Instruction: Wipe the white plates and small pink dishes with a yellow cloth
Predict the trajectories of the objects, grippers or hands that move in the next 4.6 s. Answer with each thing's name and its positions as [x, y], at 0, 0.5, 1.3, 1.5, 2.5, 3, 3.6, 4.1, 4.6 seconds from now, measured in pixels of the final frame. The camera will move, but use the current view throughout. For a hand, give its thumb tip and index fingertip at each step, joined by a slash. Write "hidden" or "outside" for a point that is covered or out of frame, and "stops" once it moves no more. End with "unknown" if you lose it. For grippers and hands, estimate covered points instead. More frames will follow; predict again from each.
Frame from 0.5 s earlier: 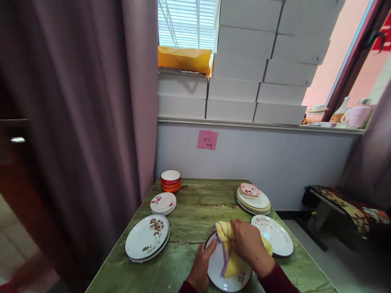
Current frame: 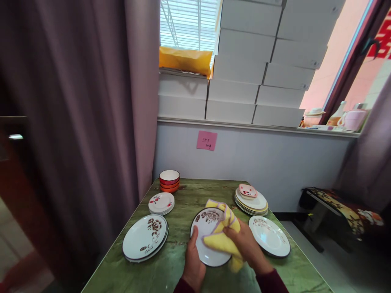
white plate with brown flowers and dark rim: [211, 237] [225, 229] [226, 267] [223, 261] [217, 233] [216, 238] [211, 236] [217, 240] [216, 244]
yellow cloth with purple trim: [224, 231] [235, 248] [233, 253] [229, 243] [229, 248] [230, 267] [215, 246] [221, 261] [217, 235]
left hand: [200, 227]/[210, 218] [213, 230]/[222, 222] [227, 242]/[229, 237] [218, 231]/[221, 236] [198, 224]/[213, 216] [202, 230]/[214, 224] [200, 234]/[211, 230] [201, 236]/[217, 232] [199, 236]/[216, 229]
right hand: [224, 228]/[221, 224] [237, 235]/[234, 226] [239, 248]/[234, 247] [234, 240]/[229, 235] [229, 235]/[229, 231] [228, 245]/[234, 243] [220, 250]/[216, 232] [231, 278]/[220, 243] [232, 260]/[216, 236]

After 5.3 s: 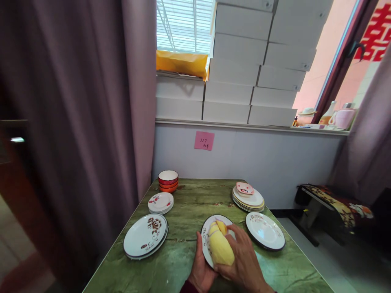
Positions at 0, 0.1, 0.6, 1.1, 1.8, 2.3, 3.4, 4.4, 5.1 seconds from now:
white plate with brown flowers and dark rim: [219, 242] [219, 240] [220, 242] [220, 242] [217, 242] [223, 252] [211, 258] [209, 253] [188, 220]
yellow cloth with purple trim: [221, 244] [223, 245] [218, 243] [215, 243] [229, 234] [231, 220] [233, 245] [234, 250] [232, 246]
left hand: [204, 233]/[219, 229] [202, 234]/[216, 227] [202, 234]/[221, 231] [203, 235]/[222, 234] [203, 234]/[215, 229] [211, 237]/[222, 232] [207, 248]/[210, 246] [202, 233]/[201, 234] [179, 219]/[177, 213]
right hand: [220, 265]/[221, 239] [220, 265]/[222, 241] [218, 243]/[227, 228] [215, 262]/[212, 246] [230, 253]/[222, 234] [229, 233]/[229, 215] [237, 231]/[235, 221] [225, 237]/[225, 222] [230, 248]/[237, 235]

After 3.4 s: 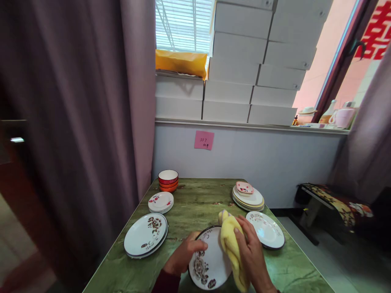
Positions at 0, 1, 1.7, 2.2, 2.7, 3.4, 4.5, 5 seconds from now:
white plate with brown flowers and dark rim: [211, 258] [209, 252] [188, 220] [217, 250] [213, 237] [212, 245] [215, 269] [218, 243]
yellow cloth with purple trim: [233, 244] [234, 250] [232, 245] [218, 228] [209, 252] [243, 222] [233, 253] [234, 253]
left hand: [207, 247]/[210, 245] [202, 232]/[200, 233] [179, 219]/[177, 213] [209, 222]/[216, 217] [199, 219]/[211, 226] [208, 225]/[209, 230] [220, 246]/[223, 253] [207, 225]/[207, 229]
right hand: [237, 230]/[234, 220] [225, 237]/[225, 222] [230, 247]/[237, 234] [225, 244]/[223, 223] [212, 269]/[203, 251] [246, 232]/[251, 217] [226, 249]/[225, 241] [230, 238]/[223, 236]

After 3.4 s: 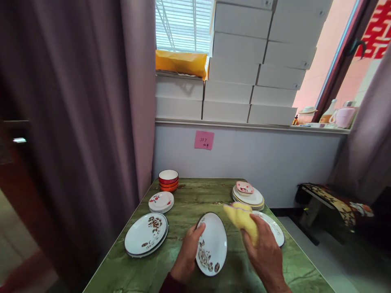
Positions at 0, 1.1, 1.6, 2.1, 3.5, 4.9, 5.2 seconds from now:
white plate with brown flowers and dark rim: [211, 243] [214, 267] [217, 242] [228, 233] [215, 238] [224, 257] [221, 251]
yellow cloth with purple trim: [243, 221] [233, 252] [233, 252] hidden [221, 239] [220, 219] [239, 229]
left hand: [208, 224]/[209, 229] [219, 244]/[223, 251] [207, 224]/[206, 227] [215, 234]/[213, 222] [203, 220]/[215, 218] [211, 225]/[226, 225] [213, 228]/[218, 226]
right hand: [246, 231]/[250, 216] [226, 248]/[224, 239] [229, 237]/[223, 235] unknown

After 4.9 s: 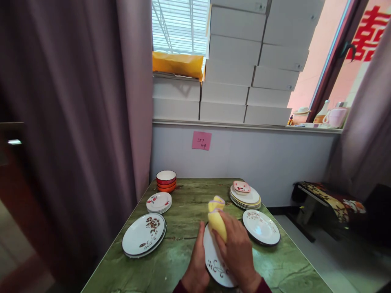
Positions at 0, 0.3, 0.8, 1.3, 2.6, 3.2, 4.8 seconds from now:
white plate with brown flowers and dark rim: [221, 255] [218, 249] [219, 253] [216, 257] [221, 230] [223, 246] [213, 239]
yellow cloth with purple trim: [217, 218] [235, 227] [223, 233] [220, 240] [238, 241] [239, 233] [228, 228]
left hand: [208, 224]/[222, 224] [209, 227]/[215, 225] [212, 225]/[223, 227] [212, 229]/[219, 233] [209, 233]/[208, 221] [207, 227]/[219, 222] [200, 222]/[205, 217]
right hand: [217, 231]/[219, 214] [233, 218]/[234, 215] [232, 232]/[226, 215] [228, 236]/[222, 223] [233, 237]/[231, 229] [236, 229]/[235, 218] [231, 245]/[227, 224]

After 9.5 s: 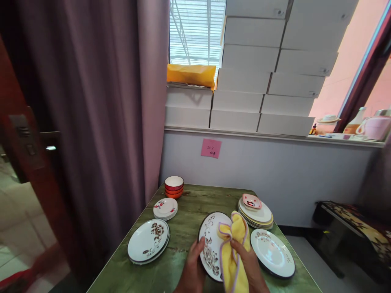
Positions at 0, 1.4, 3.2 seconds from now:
white plate with brown flowers and dark rim: [218, 247] [213, 272] [219, 241]
yellow cloth with purple trim: [235, 251] [217, 240] [233, 256]
left hand: [206, 241]/[211, 231] [208, 248]/[211, 244] [206, 232]/[206, 229]
right hand: [230, 240]/[229, 232] [217, 248]/[216, 231] [228, 246]/[218, 242]

